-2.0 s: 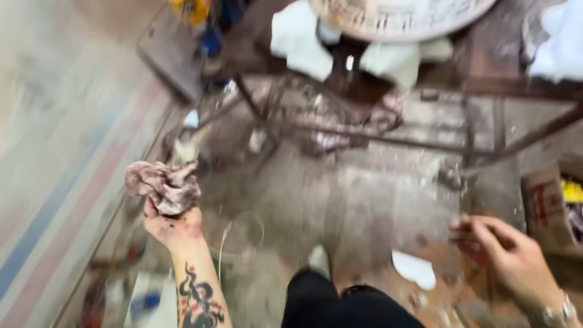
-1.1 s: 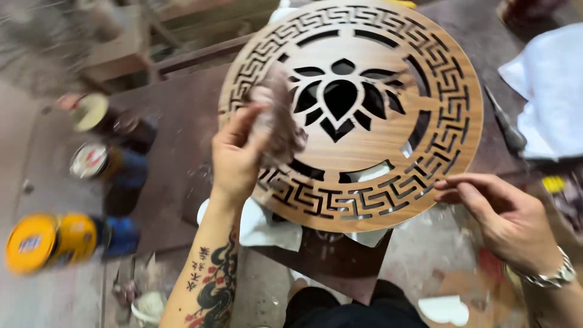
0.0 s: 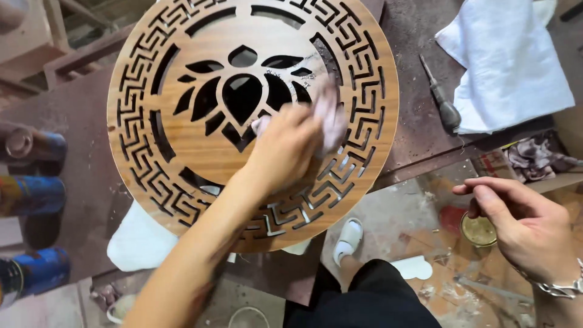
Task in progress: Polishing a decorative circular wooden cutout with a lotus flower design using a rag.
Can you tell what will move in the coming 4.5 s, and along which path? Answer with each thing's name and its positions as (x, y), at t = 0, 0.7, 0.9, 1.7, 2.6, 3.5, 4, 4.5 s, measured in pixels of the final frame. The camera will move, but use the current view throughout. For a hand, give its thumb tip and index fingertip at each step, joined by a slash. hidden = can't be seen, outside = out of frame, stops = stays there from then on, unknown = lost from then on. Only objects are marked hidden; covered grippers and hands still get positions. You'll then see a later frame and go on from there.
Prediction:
stained pinkish rag: (323, 118) (312, 154) (348, 103) (354, 95) (345, 121) (353, 101) (373, 109) (386, 73)
round wooden lotus cutout: (252, 108) (252, 108) (252, 108) (252, 108) (252, 108) (252, 108) (252, 108) (265, 99)
left hand: (315, 134)/(317, 129) (304, 166)/(306, 139) (352, 125)/(340, 111) (366, 91)/(348, 86) (355, 120)/(337, 114) (360, 99)/(339, 90) (398, 99)/(371, 100) (409, 59)/(386, 62)
right hand: (480, 194)/(468, 184) (443, 137)/(434, 128) (423, 110)/(423, 98) (405, 98)/(408, 99) (402, 109)/(406, 107) (400, 110)/(406, 109) (402, 113)/(407, 111) (405, 114)/(409, 111)

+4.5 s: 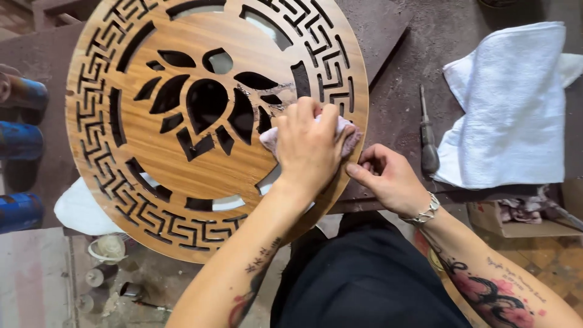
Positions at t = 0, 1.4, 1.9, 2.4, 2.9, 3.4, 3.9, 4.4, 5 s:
stained pinkish rag: (328, 135) (282, 81) (288, 100) (275, 112) (272, 118) (274, 81) (267, 109) (272, 119) (116, 125)
left hand: (356, 125)/(331, 123) (291, 71)/(270, 67) (295, 104)/(272, 82) (285, 115)/(258, 94) (285, 108)/(258, 95) (281, 76)/(259, 70) (272, 105)/(252, 103) (279, 117)/(261, 116) (126, 131)/(119, 107)
right hand: (350, 170)/(359, 165) (348, 174)/(359, 169) (347, 173)/(357, 170) (345, 178)/(356, 176) (343, 178)/(352, 177) (341, 183)/(350, 181) stops

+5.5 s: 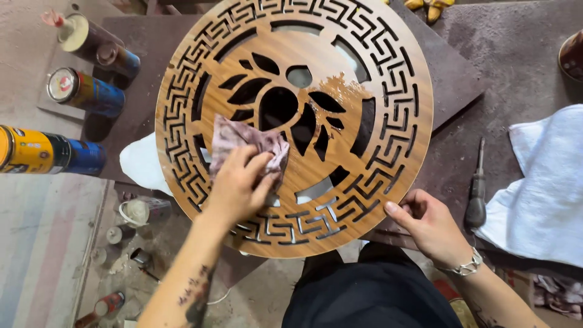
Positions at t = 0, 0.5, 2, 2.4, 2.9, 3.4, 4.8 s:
stained pinkish rag: (248, 149) (259, 177) (310, 118) (308, 120) (302, 149) (329, 136) (300, 154)
round wooden lotus cutout: (293, 118) (294, 119) (305, 112) (306, 111) (311, 111) (305, 114) (308, 120)
left hand: (273, 175)/(272, 156) (277, 181)/(263, 161) (323, 124)/(316, 110) (322, 127)/(312, 113) (307, 161)/(309, 151) (342, 136)/(343, 123) (300, 161)/(301, 143)
right hand: (390, 206)/(397, 208) (387, 207)/(395, 210) (386, 208)/(393, 210) (387, 206)/(397, 207) (385, 210)/(394, 210) (400, 188)/(413, 203) (368, 221)/(415, 164)

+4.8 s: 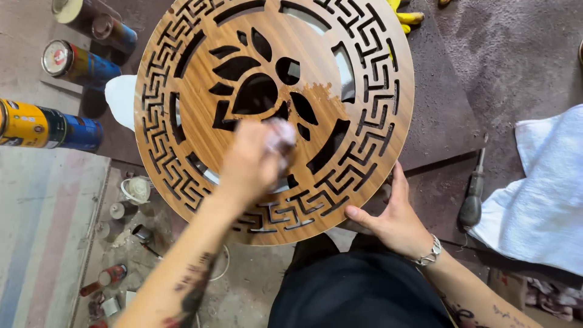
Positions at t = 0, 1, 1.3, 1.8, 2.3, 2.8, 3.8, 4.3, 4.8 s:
stained pinkish rag: (278, 138) (298, 154) (290, 106) (312, 142) (211, 150) (212, 167) (138, 162) (217, 158) (227, 161)
round wooden lotus cutout: (273, 102) (256, 119) (257, 115) (266, 105) (265, 110) (250, 118) (229, 126) (253, 112) (266, 105)
left hand: (278, 146)/(279, 127) (321, 163)/(314, 147) (300, 110)/(292, 99) (320, 153)/(317, 147) (219, 126)/(196, 139) (203, 167)/(187, 160) (114, 134)/(126, 135) (275, 118)/(280, 102) (287, 140)/(294, 129)
right hand: (340, 207)/(396, 154) (327, 219)/(386, 162) (330, 215)/(383, 159) (330, 214)/(380, 160) (331, 221)/(377, 162) (329, 222)/(380, 162) (428, 194)/(477, 158) (375, 186)/(389, 156) (375, 185)/(390, 156)

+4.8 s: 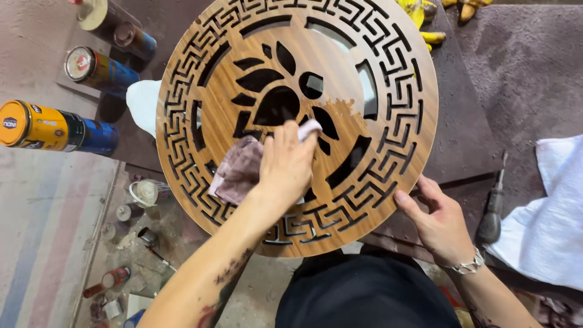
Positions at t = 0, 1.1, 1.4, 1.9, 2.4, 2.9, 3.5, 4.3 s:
round wooden lotus cutout: (296, 116) (301, 114) (300, 113) (293, 117) (291, 116) (294, 116) (295, 121) (286, 126)
left hand: (304, 148)/(311, 137) (308, 145)/(314, 126) (308, 151)/(312, 146) (314, 148)/(319, 144) (320, 160)/(326, 151) (325, 165)/(332, 159) (299, 141)/(311, 121) (302, 124)/(308, 112)

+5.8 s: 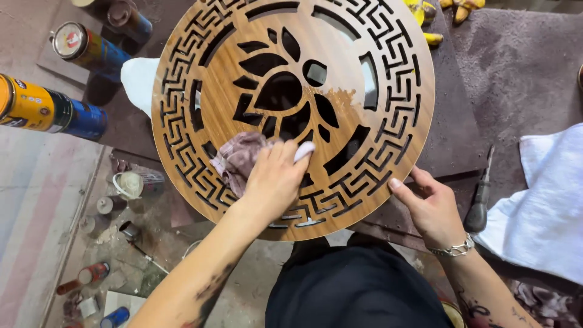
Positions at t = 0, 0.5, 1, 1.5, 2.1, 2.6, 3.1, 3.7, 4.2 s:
stained pinkish rag: (242, 159) (242, 162) (229, 139) (237, 139) (229, 142) (234, 143) (238, 148) (222, 136) (213, 158)
left hand: (296, 168)/(306, 152) (308, 161)/(309, 153) (286, 123)/(297, 109) (294, 130)/(299, 110) (288, 131)/(289, 116) (298, 126)/(297, 116) (301, 130)/(300, 117) (222, 150)/(234, 129) (267, 152)/(272, 128)
right hand: (391, 185)/(405, 162) (392, 185)/(406, 162) (395, 185)/(410, 163) (404, 187)/(407, 164) (390, 186)/(405, 163) (391, 185)/(405, 162) (395, 188)/(409, 165) (401, 188)/(404, 162) (402, 186)/(407, 163)

